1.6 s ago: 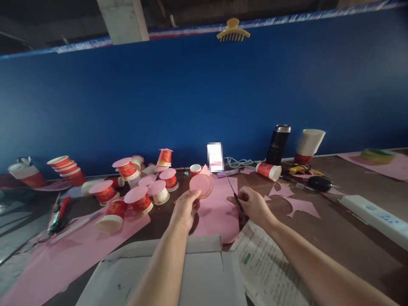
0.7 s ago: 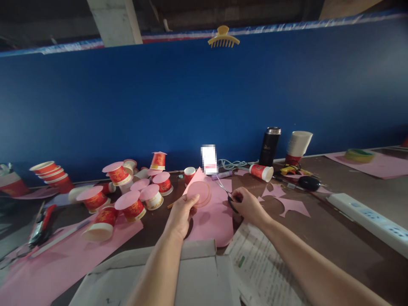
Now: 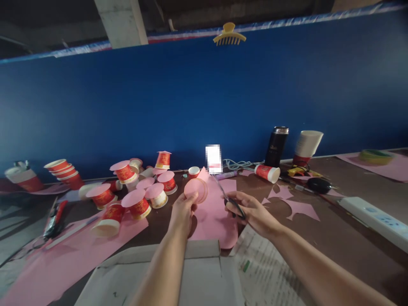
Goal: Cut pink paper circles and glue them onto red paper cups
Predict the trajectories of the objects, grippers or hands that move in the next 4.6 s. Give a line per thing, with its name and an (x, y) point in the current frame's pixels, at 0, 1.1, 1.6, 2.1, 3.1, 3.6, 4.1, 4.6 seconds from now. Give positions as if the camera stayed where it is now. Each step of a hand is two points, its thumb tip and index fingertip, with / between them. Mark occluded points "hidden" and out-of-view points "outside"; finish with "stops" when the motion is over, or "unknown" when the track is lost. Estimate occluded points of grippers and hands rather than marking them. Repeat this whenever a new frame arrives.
pink paper circle: (196, 190) (200, 190) (199, 191) (198, 191) (198, 192) (197, 191) (188, 188) (225, 210)
black-handled scissors: (231, 202) (219, 215) (219, 216) (219, 217) (218, 216) (219, 215) (225, 212) (243, 203)
left hand: (198, 192)/(195, 195) (200, 192)/(197, 200) (200, 190)/(197, 199) (199, 191)/(196, 198) (200, 191)/(196, 197) (200, 192)/(196, 198) (192, 189)/(188, 193) (224, 209)/(220, 213)
right hand: (226, 204)/(223, 197) (214, 219)/(213, 212) (214, 221)/(213, 212) (214, 221)/(213, 213) (216, 220)/(213, 212) (216, 220)/(214, 213) (223, 216)/(226, 209) (245, 209)/(247, 206)

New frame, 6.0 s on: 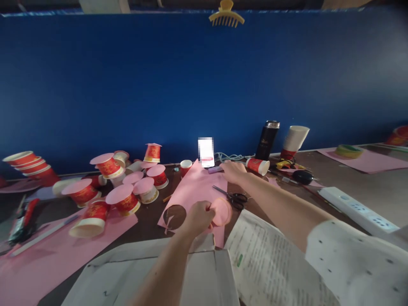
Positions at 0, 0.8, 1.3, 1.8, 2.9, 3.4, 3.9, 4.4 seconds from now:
purple glue stick: (219, 169) (225, 166) (231, 184) (231, 190) (231, 188) (252, 175) (246, 190) (241, 193)
purple glue stick cap: (212, 171) (213, 167) (214, 184) (215, 197) (222, 201) (205, 196) (195, 199) (186, 201)
left hand: (215, 210)/(210, 217) (216, 212)/(212, 208) (211, 198)/(204, 186) (219, 201)/(218, 197) (229, 204)/(221, 212) (210, 198)/(204, 200) (191, 195)/(186, 186) (210, 213)/(219, 213)
right hand: (223, 173)/(221, 171) (224, 169)/(226, 166) (233, 183)/(235, 190) (225, 192)/(227, 200) (230, 181)/(238, 194) (250, 173)/(248, 182) (250, 187)/(242, 196) (241, 192)/(237, 199)

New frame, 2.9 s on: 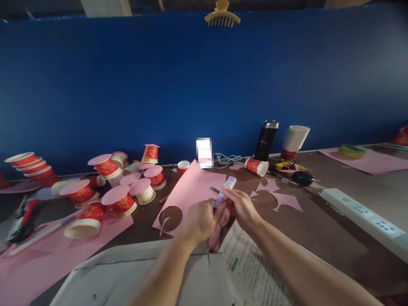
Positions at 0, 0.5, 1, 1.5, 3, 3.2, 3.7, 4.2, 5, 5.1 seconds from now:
pink paper circle: (223, 217) (223, 217) (223, 217) (218, 214) (212, 216) (210, 216) (209, 216) (210, 215) (211, 213) (212, 210)
purple glue stick: (227, 189) (248, 175) (242, 190) (237, 194) (220, 199) (219, 200) (217, 204) (225, 195) (219, 205) (229, 191)
purple glue stick cap: (218, 202) (201, 197) (191, 200) (183, 202) stops
left hand: (224, 206)/(217, 214) (206, 199)/(200, 201) (188, 196)/(183, 187) (206, 214)/(216, 215) (210, 207)/(211, 213) (210, 206)/(212, 214) (209, 208)/(210, 217) unknown
right hand: (226, 181)/(234, 195) (246, 173)/(245, 183) (245, 188)/(238, 197) (237, 193)/(233, 200) (214, 209)/(218, 206) (216, 211)/(218, 208) (215, 215)/(219, 212) (218, 206)/(221, 204) (215, 215)/(217, 212) (223, 197)/(222, 197)

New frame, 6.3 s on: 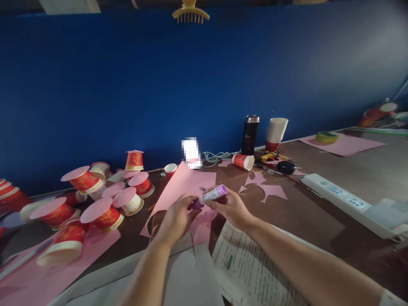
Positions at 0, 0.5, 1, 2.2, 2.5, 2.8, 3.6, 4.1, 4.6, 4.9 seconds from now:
pink paper circle: (207, 213) (207, 213) (207, 213) (207, 213) (207, 213) (207, 213) (203, 213) (201, 188) (198, 193) (199, 193)
purple glue stick: (215, 194) (209, 196) (204, 198) (206, 193) (221, 183) (212, 174) stops
purple glue stick cap: (197, 204) (195, 204) (195, 204) (197, 203) (209, 183) (203, 173) stops
left hand: (198, 208)/(199, 201) (199, 208)/(199, 202) (199, 207)/(203, 202) (204, 207)/(205, 196) (202, 211)/(194, 202) (200, 215)/(194, 207) (198, 215)/(195, 205) (191, 191)/(193, 191) (197, 195)/(197, 203) (199, 197)/(199, 203)
right hand: (206, 203)/(206, 193) (204, 203)/(205, 195) (203, 203)/(206, 197) (205, 199)/(208, 197) (225, 179)/(226, 188) (215, 194)/(214, 191) (214, 212)/(212, 197) (213, 190)/(212, 181) (208, 194)/(213, 202) (209, 194)/(213, 203)

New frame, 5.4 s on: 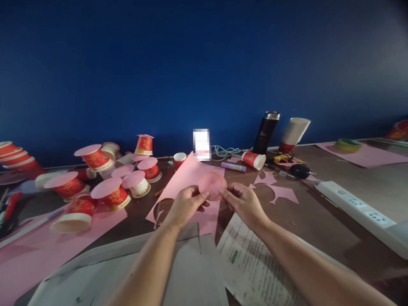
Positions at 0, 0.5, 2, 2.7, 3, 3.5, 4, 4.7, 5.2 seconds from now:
pink paper circle: (212, 186) (210, 187) (217, 194) (215, 194) (215, 194) (209, 189) (216, 183) stops
left hand: (212, 191)/(209, 195) (217, 196)/(209, 195) (221, 206)/(219, 199) (218, 201)/(217, 200) (218, 201)/(217, 200) (212, 192)/(206, 199) (212, 191)/(212, 195) (215, 194)/(213, 198) (215, 193)/(211, 199)

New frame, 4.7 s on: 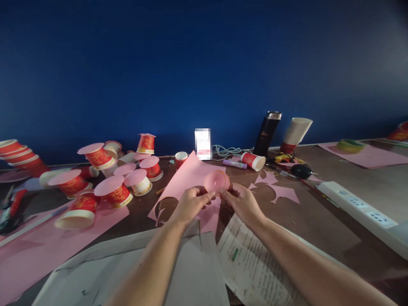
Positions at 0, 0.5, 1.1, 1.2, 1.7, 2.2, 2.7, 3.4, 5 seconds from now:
pink paper circle: (217, 183) (216, 183) (221, 186) (221, 185) (222, 186) (218, 185) (220, 187) (215, 194) (183, 175)
red paper cup: (253, 161) (253, 161) (253, 161) (253, 161) (253, 161) (253, 161) (253, 161) (253, 161) (199, 199)
left hand: (216, 192)/(214, 196) (216, 192)/(213, 198) (218, 194)/(215, 197) (217, 194)/(216, 197) (218, 198)/(218, 199) (204, 187)/(205, 187) (196, 181)/(196, 178) (210, 187)/(207, 196) (180, 175)/(179, 180)
right hand: (221, 189)/(221, 195) (220, 188)/(221, 194) (220, 190)/(217, 188) (220, 190)/(216, 187) (220, 188)/(219, 189) (222, 192)/(219, 179) (228, 185)/(223, 174) (221, 193)/(216, 181) (211, 191)/(213, 191)

